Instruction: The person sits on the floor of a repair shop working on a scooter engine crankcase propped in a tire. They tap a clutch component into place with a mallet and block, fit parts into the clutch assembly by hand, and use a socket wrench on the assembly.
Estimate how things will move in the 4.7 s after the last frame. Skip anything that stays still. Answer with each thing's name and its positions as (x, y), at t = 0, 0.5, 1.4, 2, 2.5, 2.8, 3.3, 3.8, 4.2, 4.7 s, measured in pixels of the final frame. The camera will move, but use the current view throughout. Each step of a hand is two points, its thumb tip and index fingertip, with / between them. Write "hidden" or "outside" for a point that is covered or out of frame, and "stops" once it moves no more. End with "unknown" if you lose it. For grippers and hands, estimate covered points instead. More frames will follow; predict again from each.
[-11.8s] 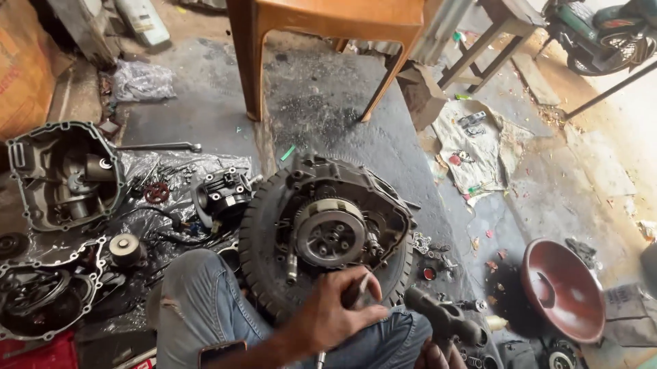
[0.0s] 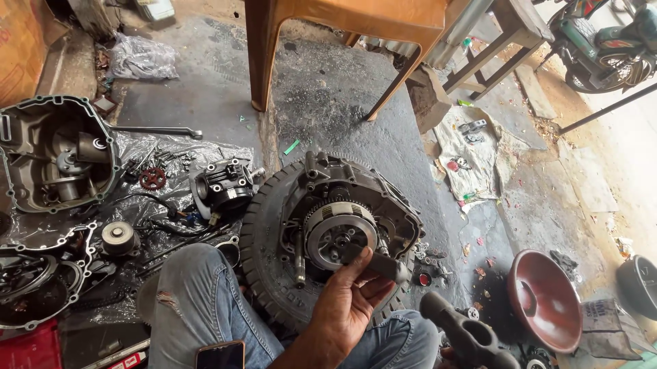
ball-peen hammer: hidden (443, 298) (477, 349) (441, 281) (403, 192) (395, 177) (389, 180) stops
left hand: (361, 254)/(371, 258) (358, 250)/(367, 253) (306, 244)/(309, 233) (321, 234)/(330, 217) unknown

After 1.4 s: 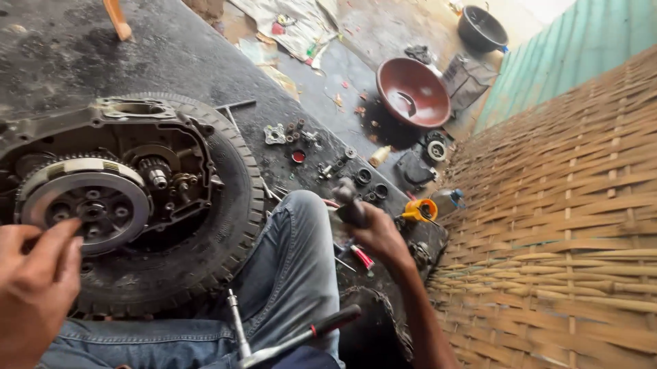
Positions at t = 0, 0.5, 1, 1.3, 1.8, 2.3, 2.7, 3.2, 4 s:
ball-peen hammer: (348, 198) (312, 158) (233, 100) (217, 90) (181, 101) stops
left hand: (77, 248)/(70, 234) (82, 226)/(75, 201) unknown
right hand: (345, 231)/(345, 212) (313, 179)/(315, 166) (242, 114)/(239, 94) (226, 106)/(221, 86) (227, 107)/(225, 101) (119, 250)/(115, 234) (120, 243)/(121, 232) stops

